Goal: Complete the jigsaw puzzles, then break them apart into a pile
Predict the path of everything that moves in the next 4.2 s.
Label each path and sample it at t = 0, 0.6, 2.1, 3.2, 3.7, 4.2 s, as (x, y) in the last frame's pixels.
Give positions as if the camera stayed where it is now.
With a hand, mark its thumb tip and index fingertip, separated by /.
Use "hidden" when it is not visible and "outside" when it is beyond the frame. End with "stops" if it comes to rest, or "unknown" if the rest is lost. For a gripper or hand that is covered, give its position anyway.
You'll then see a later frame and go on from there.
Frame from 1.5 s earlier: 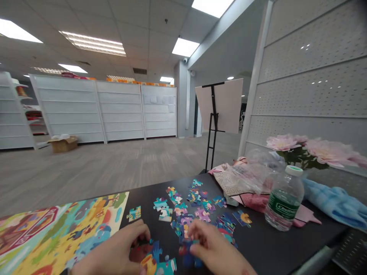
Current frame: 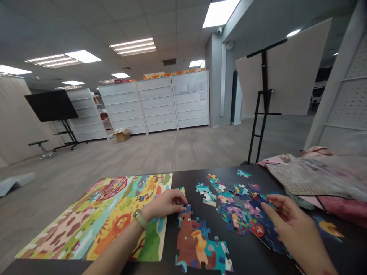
teal puzzle piece with yellow leaf: (213, 180) (213, 180) (216, 178) (207, 259) hidden hidden
left hand: (186, 209)/(187, 206) (185, 209)/(188, 207) (212, 182)/(222, 176) (204, 247)/(210, 235) (192, 240)/(200, 230) (200, 251)/(199, 231)
right hand: (262, 203)/(264, 199) (259, 205)/(262, 202) (248, 220)/(242, 226) (212, 246)/(213, 249) unknown

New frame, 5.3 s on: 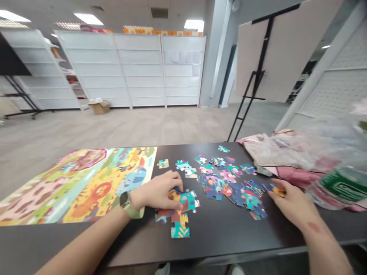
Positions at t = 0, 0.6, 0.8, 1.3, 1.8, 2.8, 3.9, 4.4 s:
dark blue puzzle piece with orange shape: (275, 190) (275, 191) (275, 192) (247, 205) (234, 215) stops
left hand: (181, 210)/(181, 195) (181, 220)/(184, 194) (180, 221)/(185, 194) (181, 220)/(186, 196) (173, 223)/(186, 203) (178, 221)/(186, 201) (158, 165)/(162, 155) (162, 165)/(165, 158)
right hand: (270, 189)/(270, 181) (268, 189)/(270, 181) (268, 188)/(272, 181) (240, 191)/(236, 190) (233, 188)/(228, 181) (245, 180)/(241, 175) (250, 179)/(247, 177) (222, 203)/(216, 194)

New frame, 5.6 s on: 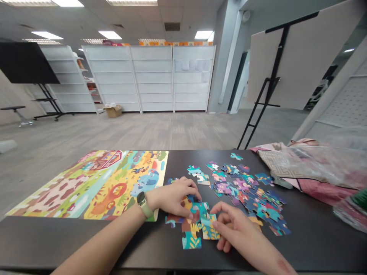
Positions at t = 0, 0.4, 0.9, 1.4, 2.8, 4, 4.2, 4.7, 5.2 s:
green and yellow leafy puzzle piece: (210, 227) (207, 234) (209, 234) (239, 217) (249, 225) (235, 236) (252, 235) stops
teal and white puzzle piece: (203, 179) (203, 179) (203, 179) (203, 179) (222, 235) (221, 231) (232, 223) stops
left hand: (194, 222)/(202, 203) (193, 221)/(202, 204) (194, 222)/(203, 204) (197, 198)/(203, 190) (215, 237)/(225, 232) (227, 241)/(227, 230) (224, 221)/(225, 222) (220, 217)/(224, 221) (216, 217)/(221, 222)
right hand: (209, 219)/(211, 218) (210, 229)/(208, 225) (212, 224)/(209, 222) (270, 195)/(260, 193) (252, 222)/(248, 218) (247, 235)/(237, 226) (260, 221)/(249, 215) (292, 206)/(281, 196) (291, 198)/(289, 190)

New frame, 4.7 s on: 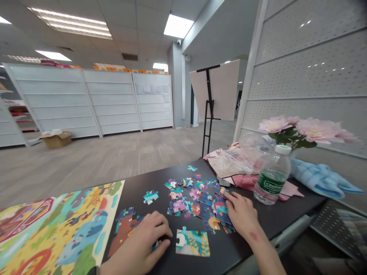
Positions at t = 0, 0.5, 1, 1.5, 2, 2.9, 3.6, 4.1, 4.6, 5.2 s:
left hand: (168, 239)/(172, 243) (165, 242)/(170, 245) (153, 220)/(159, 223) (147, 215)/(153, 218) (145, 216)/(151, 218) (142, 211)/(147, 213) (142, 209)/(148, 209) (146, 209)/(148, 202) stops
right hand: (229, 201)/(223, 194) (227, 194)/(227, 187) (213, 184)/(208, 176) (182, 192)/(181, 184) (190, 195)/(189, 189) (189, 191)/(186, 186) (214, 189)/(208, 186) (206, 200)/(203, 198) (224, 192)/(221, 192) (240, 201)/(235, 195)

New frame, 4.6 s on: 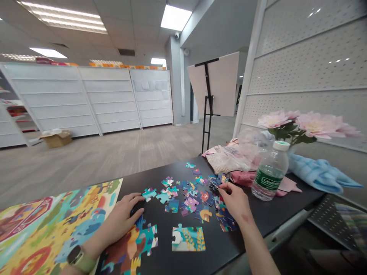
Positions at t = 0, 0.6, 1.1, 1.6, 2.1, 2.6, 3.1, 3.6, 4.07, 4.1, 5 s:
left hand: (142, 208)/(146, 200) (143, 209)/(146, 201) (138, 213)/(144, 200) (140, 233)/(145, 207) (142, 214)/(148, 205) (146, 210)/(151, 204) (148, 214)/(153, 207) stops
right hand: (221, 189)/(219, 189) (237, 197)/(233, 191) (243, 196)/(240, 193) (219, 201)/(216, 196) (219, 198)/(219, 194) (206, 198)/(203, 191) (192, 203)/(186, 196) (192, 201)/(193, 204) (194, 204)/(187, 197) (194, 204)/(186, 199) (195, 204)/(189, 199)

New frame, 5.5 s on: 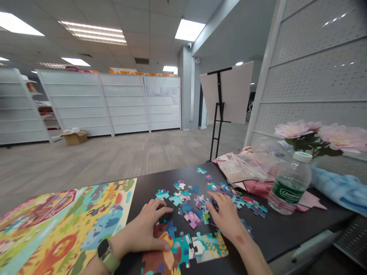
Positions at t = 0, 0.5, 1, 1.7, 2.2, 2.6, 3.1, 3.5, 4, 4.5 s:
green and yellow leafy puzzle piece: (216, 245) (216, 245) (216, 245) (216, 245) (216, 245) (215, 242) (242, 237) stops
teal and white puzzle piece: (200, 247) (200, 247) (200, 247) (200, 247) (200, 247) (200, 248) (209, 241) (215, 236) (223, 230) (223, 230)
purple and teal puzzle piece: hidden (206, 182) (181, 261) (176, 267) (173, 267) (171, 263) stops
light turquoise puzzle piece: (176, 199) (176, 199) (176, 199) (176, 199) (176, 199) (176, 199) (176, 199) (176, 198) (177, 213) (176, 222)
pink and purple puzzle piece: (193, 219) (193, 219) (193, 219) (193, 219) (193, 219) (193, 219) (191, 218) (206, 211) (213, 209) (213, 209)
left hand: (170, 253)/(174, 213) (159, 243)/(164, 206) (160, 242)/(163, 207) (158, 240)/(164, 207) (164, 263)/(175, 216) (165, 264)/(175, 218) (161, 266)/(171, 212) (176, 209)/(181, 194) (182, 214)/(176, 212) (168, 216)/(173, 213)
right hand: (210, 201)/(208, 192) (206, 184)/(206, 183) (177, 254)/(175, 254) outside (186, 256)/(176, 248) (205, 243)/(202, 222) (198, 220)/(194, 208) (207, 215)/(203, 209) (185, 217)/(181, 208) (179, 218)/(176, 214)

